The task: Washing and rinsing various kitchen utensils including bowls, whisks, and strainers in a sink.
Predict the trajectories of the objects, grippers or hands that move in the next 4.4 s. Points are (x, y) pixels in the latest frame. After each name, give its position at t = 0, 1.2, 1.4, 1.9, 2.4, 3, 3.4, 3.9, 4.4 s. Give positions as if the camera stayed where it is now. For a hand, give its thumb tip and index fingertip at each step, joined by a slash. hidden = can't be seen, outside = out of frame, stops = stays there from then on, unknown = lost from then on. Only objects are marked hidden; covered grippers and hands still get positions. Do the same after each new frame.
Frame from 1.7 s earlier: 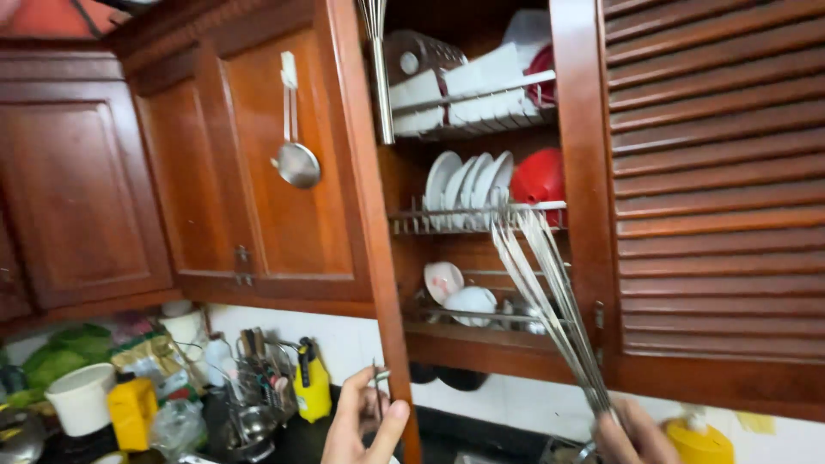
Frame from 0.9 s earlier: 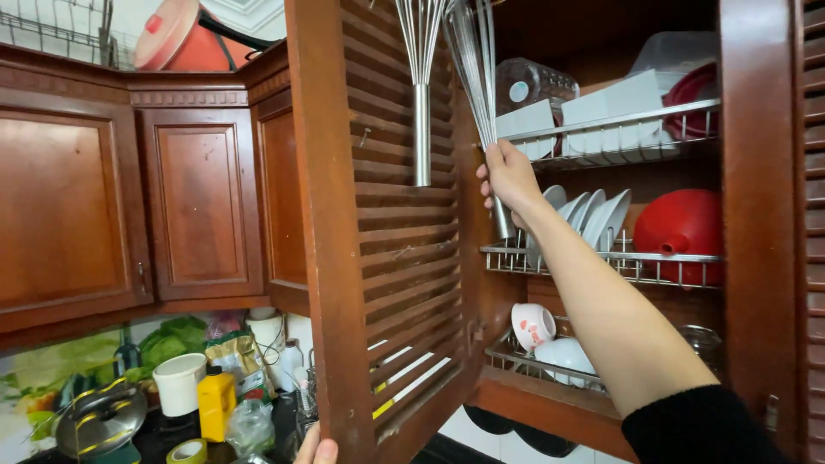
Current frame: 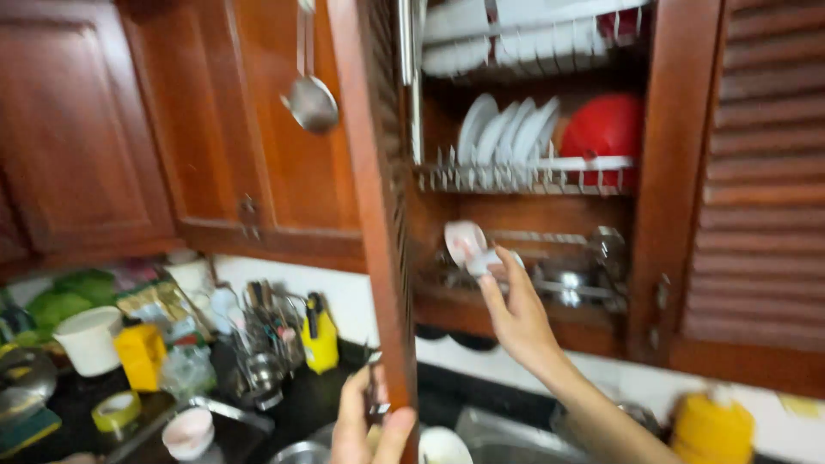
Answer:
louvered wooden cabinet door: (380, 206) (602, 340) stops
left hand: (407, 413)/(387, 368) outside outside outside outside outside outside outside outside
right hand: (485, 279)/(498, 251) outside outside outside outside outside outside outside outside

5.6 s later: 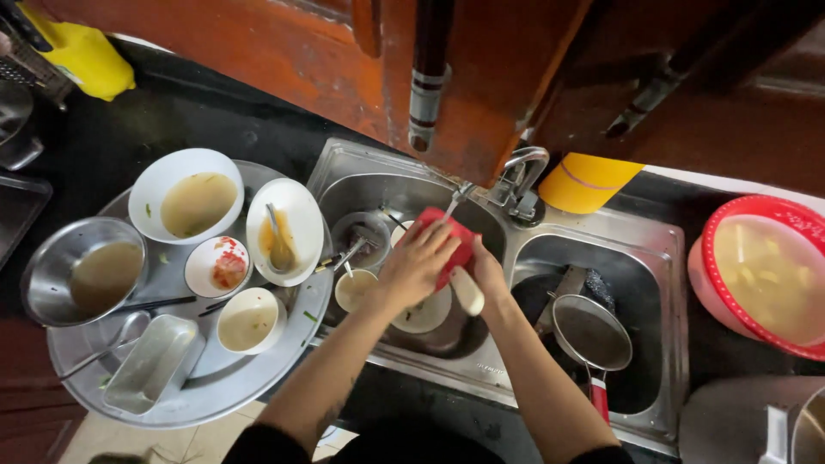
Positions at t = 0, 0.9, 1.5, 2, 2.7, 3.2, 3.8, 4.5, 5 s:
red plastic scoop with white handle: (445, 247) (427, 218) (444, 228) (438, 230) (460, 229) (454, 226) (427, 242) (461, 223) (439, 250)
left hand: (445, 261)/(458, 240) (423, 267)/(411, 256) (413, 279)/(409, 257) (408, 282)/(404, 260) (437, 282)/(433, 255) (424, 283)/(424, 254) (391, 274)/(402, 292) (427, 244)/(426, 256) (424, 315)/(416, 278)
right hand: (476, 239)/(460, 234) (413, 206)/(423, 197) (427, 236)/(439, 241) (430, 267)/(433, 252) (459, 206)/(466, 212) (451, 217)/(463, 223) (472, 226)/(478, 216) (498, 206)/(473, 222) (475, 220)/(463, 229)

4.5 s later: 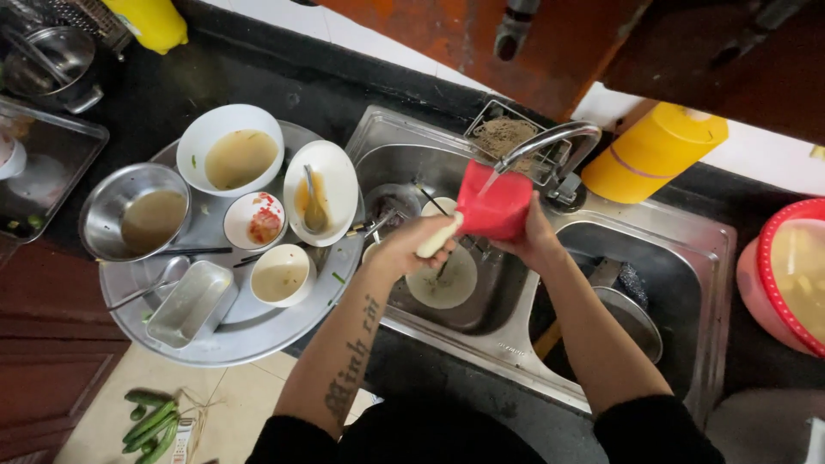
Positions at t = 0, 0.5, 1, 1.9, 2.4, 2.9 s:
red plastic scoop with white handle: (494, 202) (469, 227) (451, 216) (437, 229) (431, 226) (428, 218)
left hand: (457, 219)/(455, 232) (447, 290)/(442, 253) (437, 270)/(423, 256) (419, 287)/(418, 255) (401, 293)/(411, 260) (379, 295)/(394, 264)
right hand: (534, 187)/(506, 203) (509, 201)/(494, 210) (457, 235)/(459, 242) (562, 191)/(559, 194) (555, 205)/(552, 210) (511, 266)/(501, 263)

